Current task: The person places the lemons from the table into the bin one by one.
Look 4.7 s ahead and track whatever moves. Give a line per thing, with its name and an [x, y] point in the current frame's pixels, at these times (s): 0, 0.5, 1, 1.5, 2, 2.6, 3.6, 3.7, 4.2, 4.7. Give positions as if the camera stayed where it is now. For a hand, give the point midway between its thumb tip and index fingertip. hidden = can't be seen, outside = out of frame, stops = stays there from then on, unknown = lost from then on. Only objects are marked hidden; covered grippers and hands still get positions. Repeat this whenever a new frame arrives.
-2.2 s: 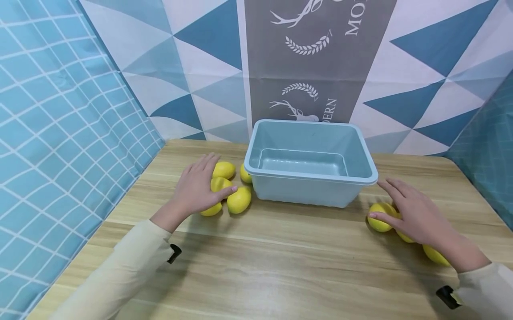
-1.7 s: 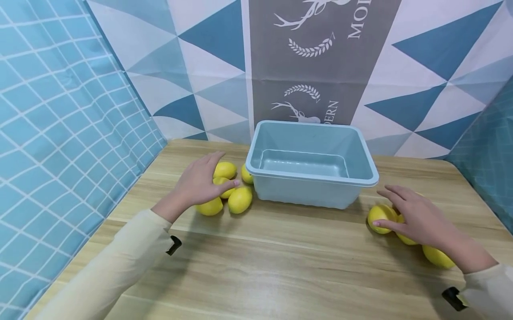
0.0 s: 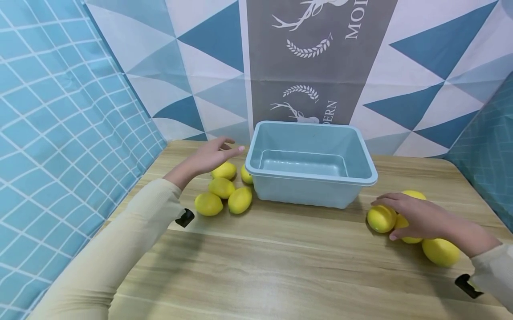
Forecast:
yellow lemon: [382, 219] [382, 219] [382, 219] [381, 219] [380, 217] [378, 218] [383, 219] [384, 217] [394, 201] [401, 187]
left hand: [233, 144] [241, 138] [246, 133] [248, 138] [250, 140] [250, 143] [249, 145] stops
right hand: [380, 223] [379, 225] [379, 225] [377, 222] [374, 223] [369, 225] [375, 226] [377, 224] [386, 207] [395, 194]

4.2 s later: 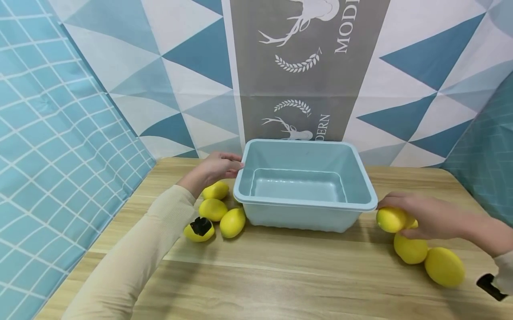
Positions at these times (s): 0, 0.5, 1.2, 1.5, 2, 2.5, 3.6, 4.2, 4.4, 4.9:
yellow lemon: [394, 219] [400, 204] [405, 182] [399, 176] [385, 166] [367, 155] [347, 147] [337, 146] [333, 147] [325, 151]
right hand: [386, 225] [395, 211] [400, 189] [394, 182] [380, 172] [359, 160] [336, 150] [328, 149] [325, 149] [315, 152]

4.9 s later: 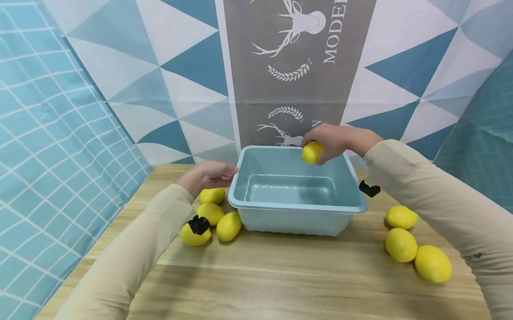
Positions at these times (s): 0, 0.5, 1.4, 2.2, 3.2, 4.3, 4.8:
yellow lemon: [313, 152] [305, 159] [309, 175] [307, 194] stops
right hand: [307, 156] [301, 163] [303, 179] [310, 181] [327, 179] [351, 172] [374, 185]

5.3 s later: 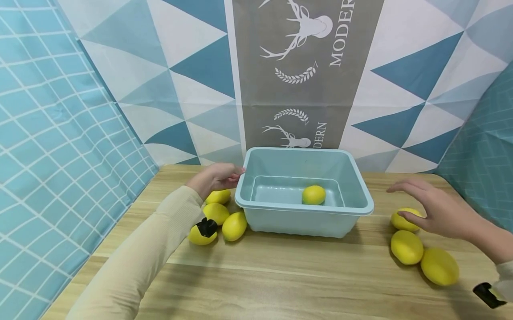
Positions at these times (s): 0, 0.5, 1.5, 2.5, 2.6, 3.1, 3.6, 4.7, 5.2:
yellow lemon: [407, 247] [407, 247] [394, 243] [389, 246] [389, 246] [388, 244] [392, 234] [398, 219] [398, 209]
right hand: [394, 207] [400, 227] [390, 248] [380, 255] [380, 256] [381, 254] [386, 243] [389, 228] [390, 221]

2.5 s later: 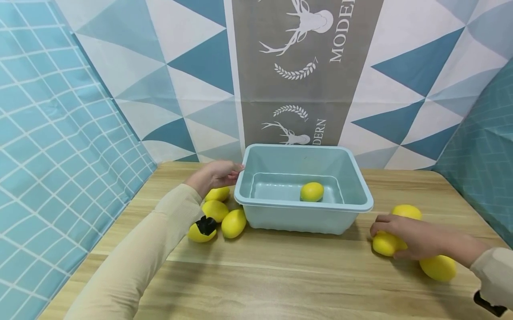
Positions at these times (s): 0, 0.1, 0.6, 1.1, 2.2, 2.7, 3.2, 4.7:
yellow lemon: [388, 243] [389, 243] [388, 241] [391, 231] [398, 216] [398, 207] [398, 199] [395, 174]
right hand: [379, 252] [379, 253] [380, 251] [385, 240] [389, 225] [390, 218] [392, 209] [390, 184]

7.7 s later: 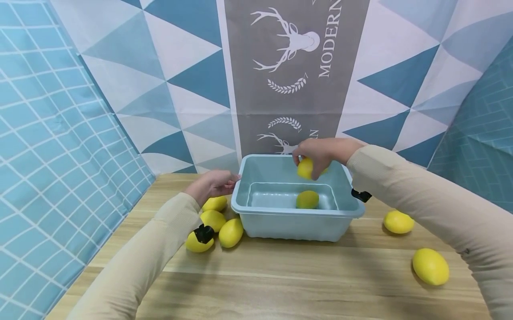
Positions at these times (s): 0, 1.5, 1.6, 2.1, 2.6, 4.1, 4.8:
yellow lemon: [430, 267] [430, 267] [430, 267] [430, 267] [430, 267] [422, 258] [422, 259]
right hand: [302, 174] [354, 182] [359, 186] [382, 210] [408, 236] [416, 264] [415, 265]

